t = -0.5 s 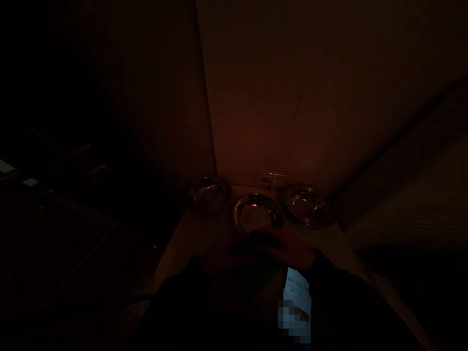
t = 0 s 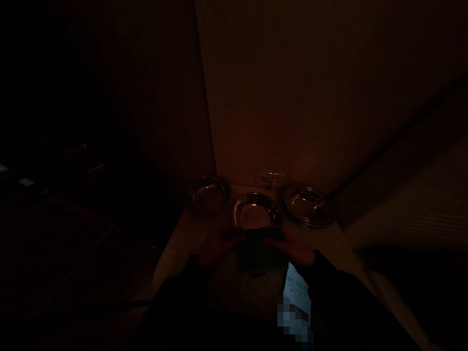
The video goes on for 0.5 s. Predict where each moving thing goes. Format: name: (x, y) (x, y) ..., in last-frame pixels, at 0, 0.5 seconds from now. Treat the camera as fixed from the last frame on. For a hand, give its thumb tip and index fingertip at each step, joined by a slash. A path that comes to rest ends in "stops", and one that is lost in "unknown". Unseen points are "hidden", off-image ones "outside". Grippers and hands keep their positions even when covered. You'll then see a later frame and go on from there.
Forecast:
dark green cloth: (259, 250) (268, 230)
left hand: (247, 235)/(247, 233) (228, 216)/(229, 220)
right hand: (262, 240)/(257, 237) (277, 218)/(273, 220)

